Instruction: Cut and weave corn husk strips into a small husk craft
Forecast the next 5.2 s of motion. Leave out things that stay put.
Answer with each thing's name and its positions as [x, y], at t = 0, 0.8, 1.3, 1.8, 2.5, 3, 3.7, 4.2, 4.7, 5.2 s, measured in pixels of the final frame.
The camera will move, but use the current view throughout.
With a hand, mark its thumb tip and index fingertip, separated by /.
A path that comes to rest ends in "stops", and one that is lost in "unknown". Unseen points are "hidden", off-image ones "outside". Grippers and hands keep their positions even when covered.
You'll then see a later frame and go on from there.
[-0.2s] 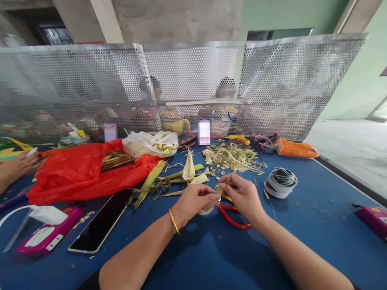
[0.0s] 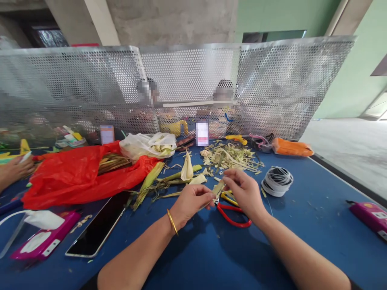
red and yellow handled scissors: [230, 209] [226, 209] [249, 203] [236, 194] [252, 181] [247, 189] [238, 187] [239, 187] [244, 196] [244, 196]
pale corn husk strip: [218, 189] [205, 183] [197, 173] [195, 170] [206, 160] [225, 166] [210, 149] [206, 150] [216, 147] [212, 146]
star-shaped woven husk piece: [217, 195] [217, 195] [242, 194] [219, 201] stops
left hand: [219, 195]/[214, 200] [210, 188]/[208, 192] [202, 179]/[200, 184] [199, 178]/[199, 183] [208, 168]/[208, 171] [227, 168]/[227, 170] [212, 147]/[210, 148] [208, 145]/[207, 146] [222, 146]/[219, 145] [217, 136]/[215, 141]
right hand: [226, 177]/[224, 176] [246, 215]/[226, 196] [253, 197]/[237, 198] [233, 185]/[225, 192] [240, 188]/[237, 172] [241, 187]/[239, 181] [246, 187]/[244, 179] [244, 188]/[245, 185] [220, 170]/[213, 165] [221, 160]/[213, 161]

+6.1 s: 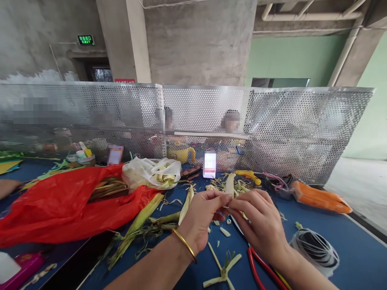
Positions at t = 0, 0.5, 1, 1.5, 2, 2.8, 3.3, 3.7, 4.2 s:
right hand: [233, 208]/[228, 207] [237, 199]/[237, 203] [234, 201]/[236, 198] [236, 205]/[229, 202] [238, 204]/[232, 204] [240, 199]/[242, 198] [238, 198]/[242, 196] [243, 204]/[233, 202] [244, 202]/[234, 203]

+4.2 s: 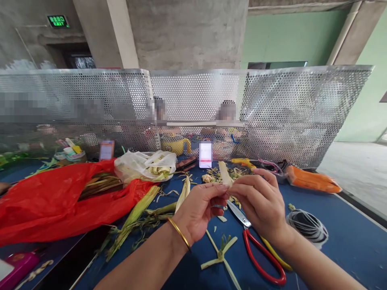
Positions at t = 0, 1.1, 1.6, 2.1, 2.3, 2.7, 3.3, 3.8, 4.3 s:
pale corn husk strip: [225, 176] [229, 180] [224, 175] [225, 178] [228, 179] [232, 182] [225, 175] [227, 177] [230, 182]
right hand: [238, 189]/[228, 191] [235, 185]/[237, 184] [235, 188]/[229, 189] [236, 188]/[229, 191] [234, 186]/[232, 191] [237, 187]/[239, 190] [234, 189]/[228, 187] [235, 186]/[231, 190] [234, 185]/[237, 187]

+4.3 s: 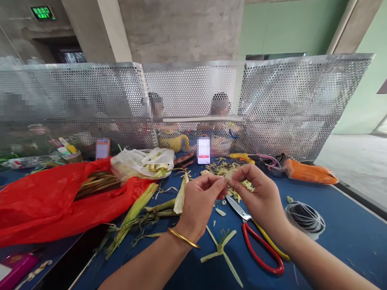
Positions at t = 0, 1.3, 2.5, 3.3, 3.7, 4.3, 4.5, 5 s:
right hand: [231, 180]/[235, 182] [231, 181]/[233, 183] [230, 181]/[225, 185] [230, 182]/[228, 184] [231, 181]/[227, 185] [231, 180]/[234, 184] [229, 182]/[229, 184] [234, 182]/[224, 185]

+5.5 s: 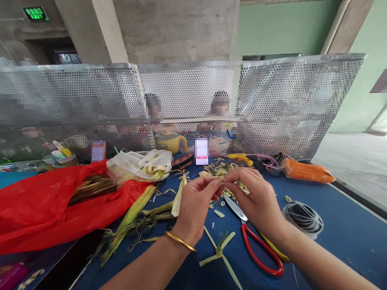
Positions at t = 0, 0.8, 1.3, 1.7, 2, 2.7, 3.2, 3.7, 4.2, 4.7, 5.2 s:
pale corn husk strip: [222, 181] [220, 181] [224, 181] [223, 180] [223, 191] [223, 182] [234, 179] [246, 214] [225, 247] [230, 233] [232, 237]
star-shaped woven husk piece: [219, 253] [219, 253] [219, 253] [219, 253] [219, 253] [219, 253] [219, 253] [215, 230] [218, 247] [224, 234] [228, 245]
left hand: [222, 180]/[222, 182] [221, 179]/[222, 186] [224, 180]/[224, 182] [222, 182]/[226, 183] [222, 187]/[224, 193] [223, 179]/[223, 185] [222, 236]/[217, 227] [216, 224]/[216, 227] [218, 234]/[215, 235] [223, 230]/[220, 219] [233, 244]/[234, 237]
right hand: [228, 181]/[226, 186] [230, 183]/[219, 186] [229, 182]/[227, 184] [224, 183]/[224, 184] [223, 190]/[227, 194] [224, 183]/[227, 189] [240, 178]/[241, 183] [248, 216]/[251, 223] [228, 251]/[234, 253] [233, 237]/[235, 240] [233, 239]/[236, 243]

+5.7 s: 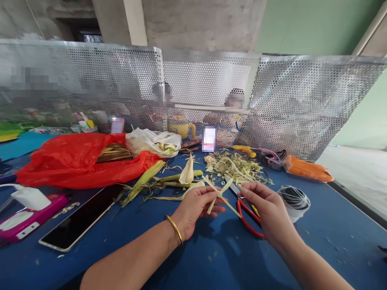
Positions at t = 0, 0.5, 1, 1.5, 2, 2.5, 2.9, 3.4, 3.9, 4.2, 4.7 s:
pale corn husk strip: [238, 188] [225, 206] [225, 208] [227, 211] [226, 209] [226, 207] [225, 198] hidden hidden hidden hidden
star-shaped woven husk piece: [220, 195] [225, 208] [226, 210] [227, 212] [227, 211] [226, 209] [223, 199] [227, 213] [227, 218] [231, 211] [234, 209]
left hand: [221, 191]/[222, 191] [226, 202]/[231, 204] [226, 206]/[231, 214] [233, 211]/[231, 218] [234, 211]/[231, 215] [232, 209]/[230, 214] [229, 199]/[228, 206] [233, 217]/[231, 228] [232, 227]/[230, 235] [230, 205]/[226, 219] [241, 212]/[229, 204]
right hand: [241, 188]/[243, 192] [231, 204]/[231, 209] [229, 208]/[231, 213] [227, 211]/[230, 209] [226, 208]/[231, 210] [225, 205]/[229, 210] [237, 204]/[226, 199] [229, 206]/[232, 214] [225, 214]/[225, 213] [229, 202]/[233, 213] [231, 199]/[234, 210]

